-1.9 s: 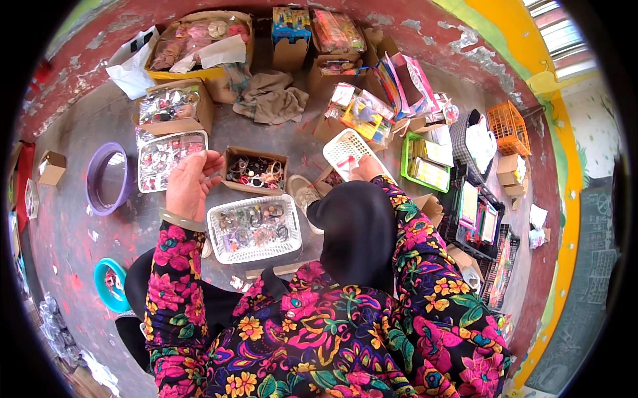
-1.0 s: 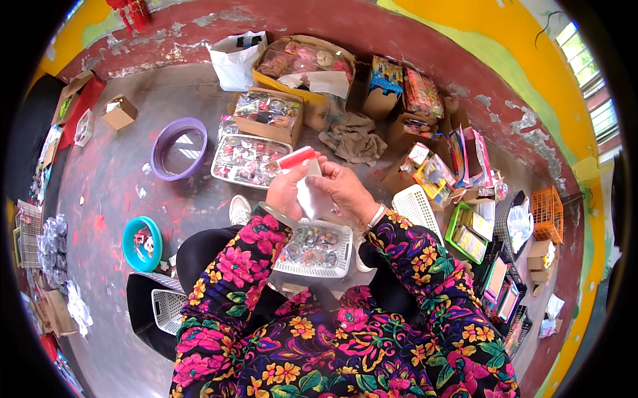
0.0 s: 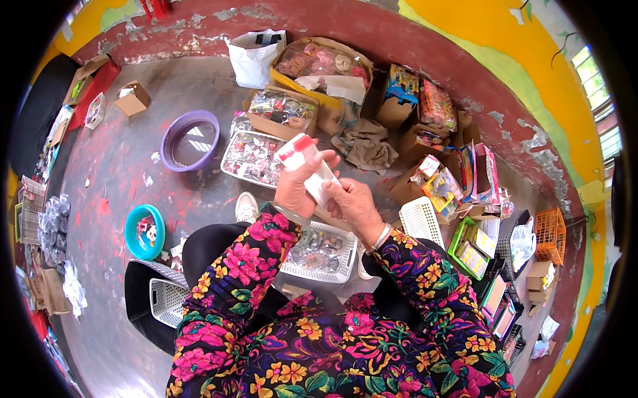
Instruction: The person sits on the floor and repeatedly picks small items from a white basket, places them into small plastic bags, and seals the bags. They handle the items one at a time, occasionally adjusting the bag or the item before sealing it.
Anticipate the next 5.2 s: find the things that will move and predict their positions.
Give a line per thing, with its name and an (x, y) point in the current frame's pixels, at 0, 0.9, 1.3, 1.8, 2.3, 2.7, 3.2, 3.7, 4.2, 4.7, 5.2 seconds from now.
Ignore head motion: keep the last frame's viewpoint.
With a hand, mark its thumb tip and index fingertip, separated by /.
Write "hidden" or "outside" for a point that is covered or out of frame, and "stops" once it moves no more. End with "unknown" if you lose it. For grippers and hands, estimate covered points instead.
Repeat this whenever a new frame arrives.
stack of clear plastic bags with red strips: (310, 169) (330, 183) (328, 183) (324, 181) (328, 186) (332, 193) (331, 209) (337, 209) (314, 176) (389, 159) (421, 232)
single clear plastic bag: hidden hidden hidden hidden hidden hidden hidden (352, 178) (370, 199) (394, 189) (415, 180)
left hand: (319, 158)/(318, 143) (344, 183)/(346, 180) (342, 181)/(343, 175) (336, 176)/(339, 172) (346, 185)/(347, 180) (347, 192)/(348, 187) (351, 202)/(350, 195) (353, 212)/(353, 204) (311, 154)/(321, 153) (318, 151)/(330, 157) (330, 169)/(338, 176)
right hand: (329, 182)/(327, 197) (340, 173)/(341, 178) (342, 169)/(342, 173) (343, 176)/(346, 173) (343, 177)/(341, 176) (345, 181)/(340, 175) (344, 189)/(340, 183) (360, 169)/(358, 167) (358, 173)/(352, 177) (411, 173)/(407, 172) (436, 234)/(434, 241)

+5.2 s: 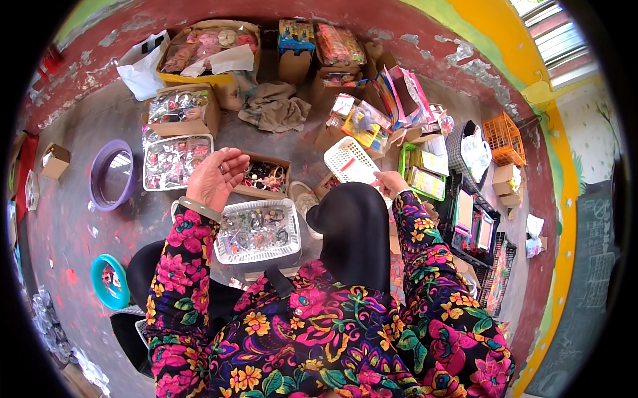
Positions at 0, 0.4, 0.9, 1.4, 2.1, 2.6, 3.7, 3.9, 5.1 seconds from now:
single clear plastic bag: (320, 124) (336, 112) (236, 163) (241, 155) (247, 172) (252, 172) (240, 168) (240, 168) (208, 149)
left hand: (223, 148)/(237, 152) (222, 149)/(235, 150) (226, 155)/(227, 142) (231, 156)/(237, 156) (244, 167)/(248, 168) (247, 169)/(250, 163) (235, 165)/(239, 162) (235, 165)/(241, 157) (201, 147)/(208, 139)
right hand: (376, 170)/(377, 178) (341, 100)/(334, 109) (243, 147)/(241, 151) (248, 141)/(247, 146) (253, 165)/(252, 164) (253, 170)/(264, 165) (243, 166)/(247, 161) (237, 164)/(237, 155) (263, 140)/(260, 137)

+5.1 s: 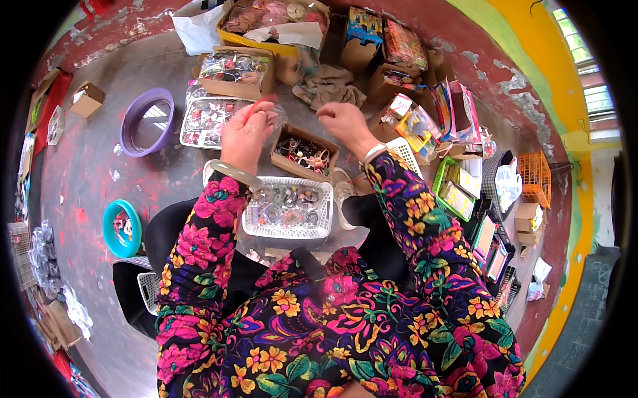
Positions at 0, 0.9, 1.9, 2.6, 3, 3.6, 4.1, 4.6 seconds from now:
single clear plastic bag: (269, 114) (271, 112) (285, 126) (297, 135) (301, 143) (304, 142) (310, 151) (314, 156)
hair tie with peach bow: hidden (310, 134) (322, 116) (305, 123) (302, 127) (305, 130) (308, 135) (312, 140)
left hand: (263, 111)/(272, 104) (264, 110)/(272, 103) (281, 120)/(290, 115) (295, 132)/(303, 130) (298, 138)/(301, 139) (299, 142)/(303, 136) (311, 146)/(314, 139) (314, 150)/(316, 148)
right hand: (324, 120)/(321, 117) (315, 126)/(314, 131) (329, 101)/(326, 101) (318, 123)/(314, 115) (317, 122)/(314, 117) (318, 128)/(315, 124) (317, 129)/(313, 122) (315, 131)/(318, 131)

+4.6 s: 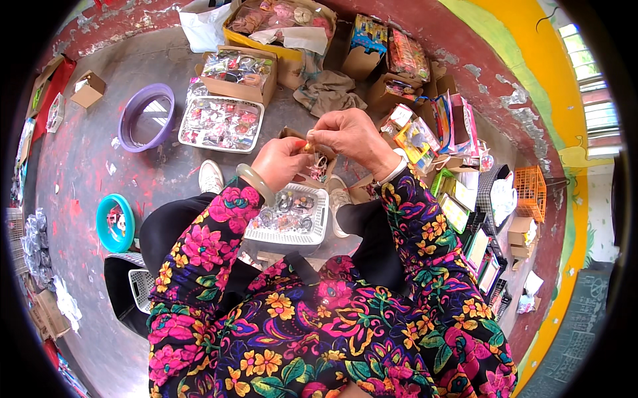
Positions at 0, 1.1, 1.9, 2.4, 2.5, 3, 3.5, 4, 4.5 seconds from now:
single clear plastic bag: (311, 162) (314, 164) (312, 160) (298, 151) (297, 151) (298, 149) (298, 146) (297, 138) (288, 140)
hair tie with peach bow: (310, 146) (317, 134) (299, 129) (304, 124) (303, 125) (306, 117) (305, 113) (306, 106) (293, 127)
left hand: (312, 157)/(314, 154) (312, 151)/(319, 151) (312, 146)/(320, 143) (294, 126)/(304, 129) (293, 127)/(304, 130) (294, 128)/(302, 129) (295, 132)/(299, 128) (289, 125)/(297, 120) (285, 123)/(288, 123)
right hand: (314, 137)/(316, 138) (322, 136)/(313, 119) (313, 137)/(312, 134) (318, 131)/(317, 129) (316, 132)/(315, 132) (317, 125)/(316, 125) (316, 123)/(317, 120) (317, 116)/(318, 116) (307, 133)/(309, 125)

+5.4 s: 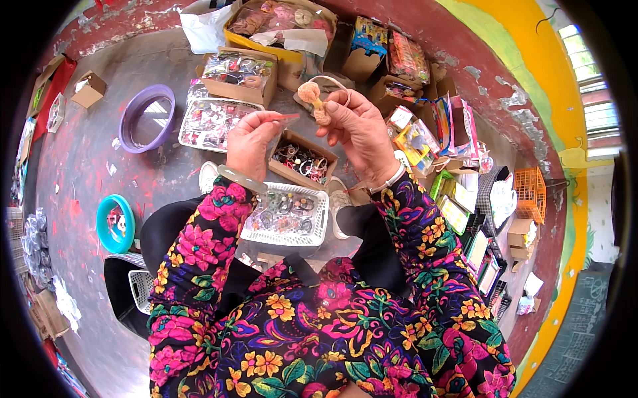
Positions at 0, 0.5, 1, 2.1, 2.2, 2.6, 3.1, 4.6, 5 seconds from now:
single clear plastic bag: (282, 131) (291, 143) (297, 141) (304, 151) (304, 151) (301, 146) (301, 144) (293, 144) (298, 135)
hair tie with peach bow: (317, 99) (303, 126) (307, 131) (307, 142) (307, 143) (303, 143) (302, 142) (293, 151) (302, 145)
left hand: (276, 124)/(280, 116) (288, 131)/(295, 125) (292, 134)/(301, 130) (297, 139)/(310, 136) (298, 139)/(311, 137) (292, 135)/(305, 131) (292, 134)/(305, 128) (283, 128)/(298, 124) (277, 121)/(293, 116)
right hand: (333, 103)/(328, 103) (318, 130)/(318, 127) (321, 131)/(322, 129) (324, 135)/(319, 135) (324, 138)/(318, 139) (322, 135)/(312, 126) (318, 129)/(315, 121) (317, 133)/(314, 118) (309, 130)/(308, 127)

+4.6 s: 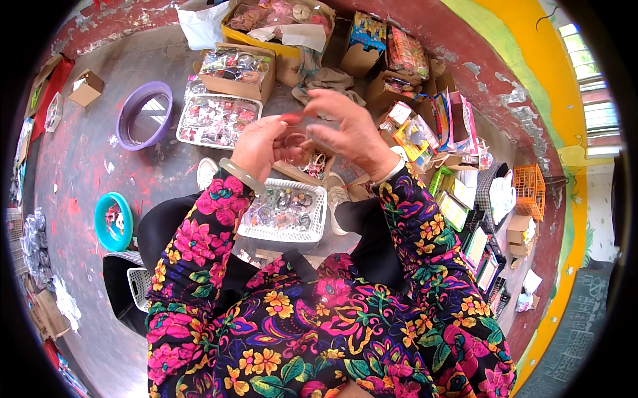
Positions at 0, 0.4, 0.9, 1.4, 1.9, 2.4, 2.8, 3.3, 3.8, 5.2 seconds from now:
single clear plastic bag: (292, 138) (297, 130) (298, 123) (297, 120) (296, 124) (296, 125) (299, 135) (303, 140) (305, 135) (291, 145)
hair tie with peach bow: (292, 145) (302, 140) (304, 134) (304, 132) (302, 135) (300, 136) (300, 143) hidden hidden (294, 148)
red peel-off strip: hidden hidden hidden hidden hidden hidden (297, 115) (301, 118) (306, 120) (345, 100)
left hand: (282, 123)/(297, 119) (276, 115)/(292, 110) (284, 117)/(294, 115) (280, 113)/(293, 111) (276, 108)/(289, 107) (277, 111)/(289, 107) (289, 118)/(300, 116) (301, 128)/(310, 125) (305, 129)/(311, 125) (278, 116)/(287, 116)
right hand: (316, 128)/(313, 112) (309, 125)/(308, 121) (318, 112)/(313, 116) (317, 109)/(312, 112) (315, 111)/(310, 117) (316, 112)/(313, 120) (314, 117)/(312, 112) (311, 129)/(309, 123) (313, 123)/(315, 119) (359, 89)/(356, 90)

